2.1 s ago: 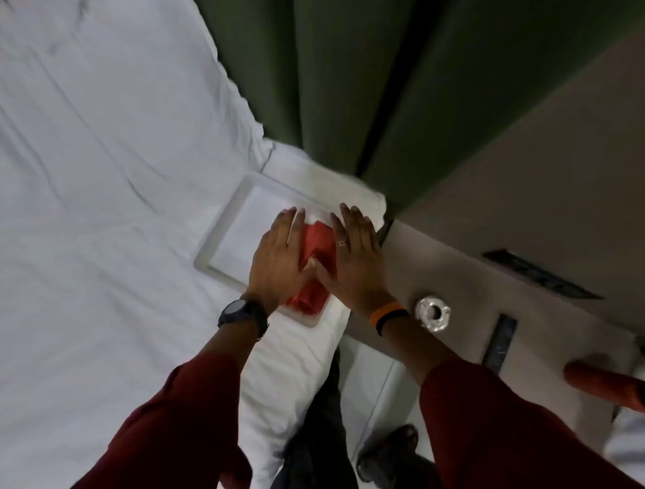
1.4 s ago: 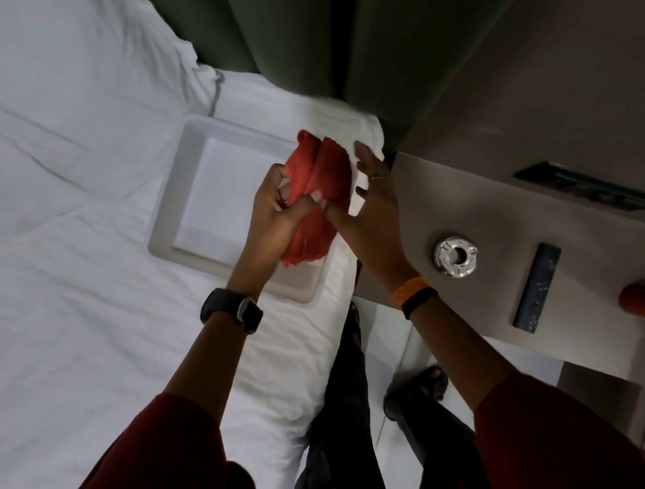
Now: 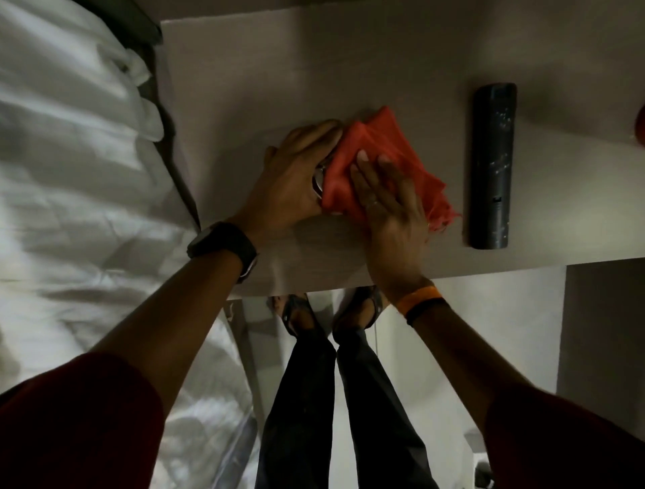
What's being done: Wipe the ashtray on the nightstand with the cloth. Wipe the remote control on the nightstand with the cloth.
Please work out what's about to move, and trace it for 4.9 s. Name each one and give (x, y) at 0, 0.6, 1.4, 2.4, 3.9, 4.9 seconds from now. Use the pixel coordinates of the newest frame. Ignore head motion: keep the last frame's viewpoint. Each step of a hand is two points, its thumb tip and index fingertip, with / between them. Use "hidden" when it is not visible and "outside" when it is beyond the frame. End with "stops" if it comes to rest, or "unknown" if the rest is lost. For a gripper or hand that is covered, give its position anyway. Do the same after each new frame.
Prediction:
red cloth: (383, 171) (378, 200) (369, 191) (416, 210) (410, 240) (563, 193)
round steel ashtray: (324, 179) (340, 163) (342, 157) (356, 166) (354, 168) (350, 170)
black remote control: (492, 166) (492, 166) (492, 166) (492, 166) (492, 166) (540, 162)
left hand: (347, 199)/(337, 131) (343, 187)/(301, 138) (333, 185)/(331, 126) (346, 198)/(324, 124) (351, 215)/(336, 139) (532, 153)/(527, 163)
right hand: (358, 216)/(363, 176) (398, 230)/(384, 195) (356, 213)/(366, 178) (441, 213)/(440, 199) (426, 249)/(434, 211) (571, 182)/(567, 175)

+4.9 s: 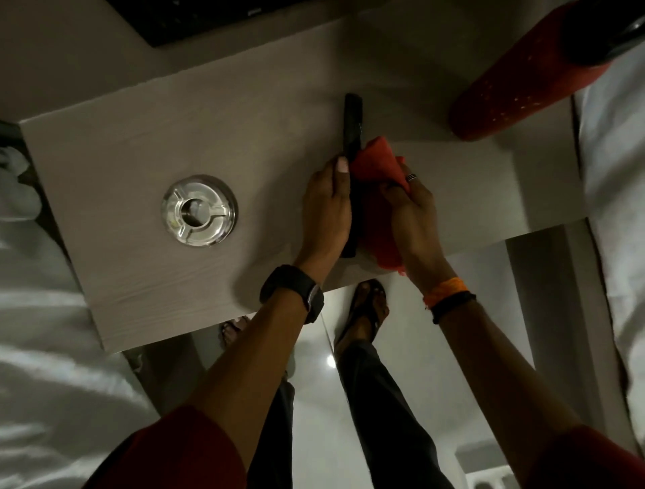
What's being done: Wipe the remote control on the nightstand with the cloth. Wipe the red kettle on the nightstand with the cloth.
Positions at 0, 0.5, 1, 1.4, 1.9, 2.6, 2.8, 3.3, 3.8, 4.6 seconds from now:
red cloth: (379, 197) (356, 171) (327, 140) (368, 149) (341, 174) (312, 156) (368, 118) (363, 144) (433, 242) outside
black remote control: (352, 173) (336, 195) (318, 221) (296, 218) (292, 223) (322, 231) (311, 224) (303, 185) (322, 189) (322, 189)
red bottle (kettle) with black lid: (539, 71) (539, 71) (539, 71) (539, 71) (539, 71) (539, 71) (539, 71) (539, 71) (539, 71) (466, 80)

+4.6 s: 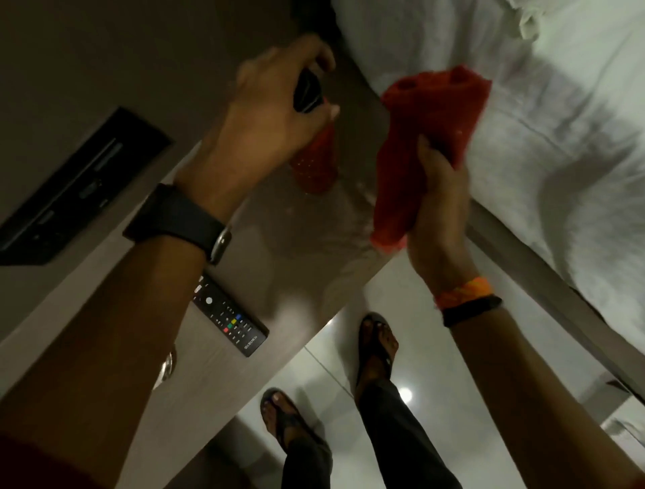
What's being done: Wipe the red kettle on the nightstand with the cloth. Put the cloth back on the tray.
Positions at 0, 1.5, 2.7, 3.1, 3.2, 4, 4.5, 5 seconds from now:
red cloth: (418, 146) (290, 106) (328, 128) (345, 144) (350, 149) (369, 248) (360, 257) (244, 297)
red bottle (kettle) with black lid: (313, 136) (262, 120) (291, 117) (291, 125) (291, 127) (290, 142) (305, 144) (305, 144)
left hand: (335, 108)/(324, 65) (239, 74)/(226, 70) (274, 82)/(231, 87) unknown
right hand: (415, 146)/(421, 124) (282, 131)/(289, 101) (333, 100)/(331, 126) unknown

